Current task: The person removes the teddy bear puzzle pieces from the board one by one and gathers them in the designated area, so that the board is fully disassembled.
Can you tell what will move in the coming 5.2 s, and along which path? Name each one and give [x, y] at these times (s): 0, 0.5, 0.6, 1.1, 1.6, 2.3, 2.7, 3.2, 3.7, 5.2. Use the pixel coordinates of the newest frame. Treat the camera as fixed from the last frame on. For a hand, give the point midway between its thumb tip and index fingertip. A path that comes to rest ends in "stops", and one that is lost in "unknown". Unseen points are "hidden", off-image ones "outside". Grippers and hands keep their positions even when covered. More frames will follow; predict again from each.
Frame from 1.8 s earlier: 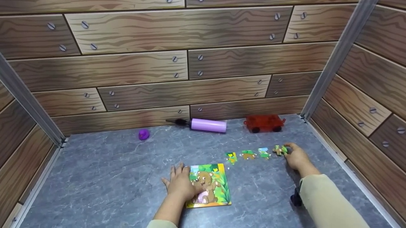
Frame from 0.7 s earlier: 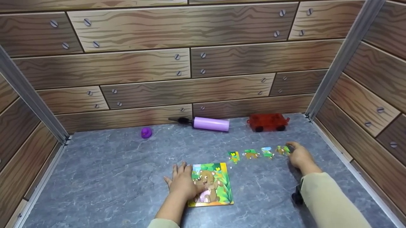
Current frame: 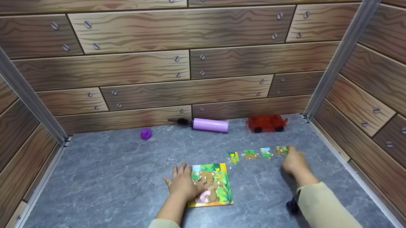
brown bear face puzzle piece: [209, 182] [209, 182] [209, 182] [209, 182] [209, 182] [209, 182] [208, 182] [208, 182] [209, 183] [225, 173]
right hand: [291, 155] [264, 155] [257, 156] [228, 169] [218, 180] [217, 185] [217, 185] [217, 185] [217, 185] [233, 173]

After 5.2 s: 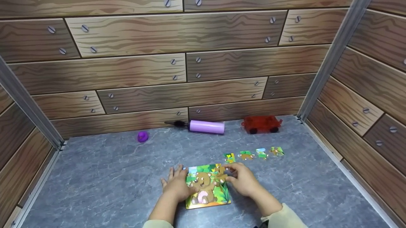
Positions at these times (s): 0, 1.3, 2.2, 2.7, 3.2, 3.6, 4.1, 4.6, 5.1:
brown bear face puzzle piece: [221, 174] [236, 177] stops
right hand: [230, 174] [244, 177] [244, 178] [245, 178] [242, 175] [227, 176] [207, 190] [205, 193] [205, 193]

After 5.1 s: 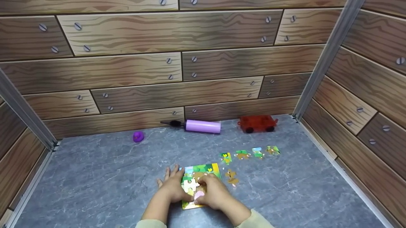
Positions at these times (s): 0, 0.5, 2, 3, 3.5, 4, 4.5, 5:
brown and yellow bear arm puzzle piece: [191, 185] [192, 184] [193, 183] [227, 168] [243, 169] [249, 172] stops
right hand: [202, 193] [206, 189] [204, 183] [238, 169] [254, 169] [260, 172] [260, 174] [261, 175]

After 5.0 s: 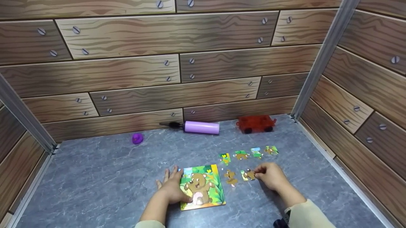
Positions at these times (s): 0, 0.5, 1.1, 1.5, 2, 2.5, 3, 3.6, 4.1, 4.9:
right hand: [260, 175] [259, 175] [258, 174] [242, 178] [221, 194] stops

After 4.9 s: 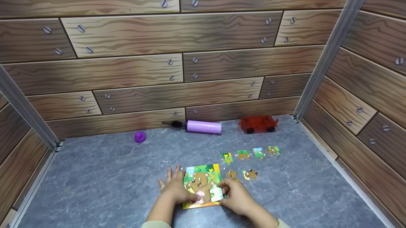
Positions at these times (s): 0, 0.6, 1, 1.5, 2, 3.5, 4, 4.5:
green leafy corner puzzle piece: [216, 194] [221, 191] [231, 183] [245, 175] [260, 169] [268, 171] stops
right hand: [224, 196] [229, 193] [239, 186] [253, 178] [267, 171] [274, 173] [274, 173] [267, 172]

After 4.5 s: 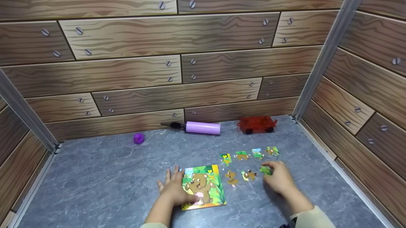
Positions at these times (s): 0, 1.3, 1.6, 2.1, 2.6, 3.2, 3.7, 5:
pink and brown bear belly puzzle piece: [203, 198] [203, 198] [203, 198] [203, 198] [201, 197] [201, 196] [201, 196] [239, 172]
right hand: [266, 172] [211, 199] [211, 198] [211, 199] [211, 199] [212, 199] [212, 198] [247, 174]

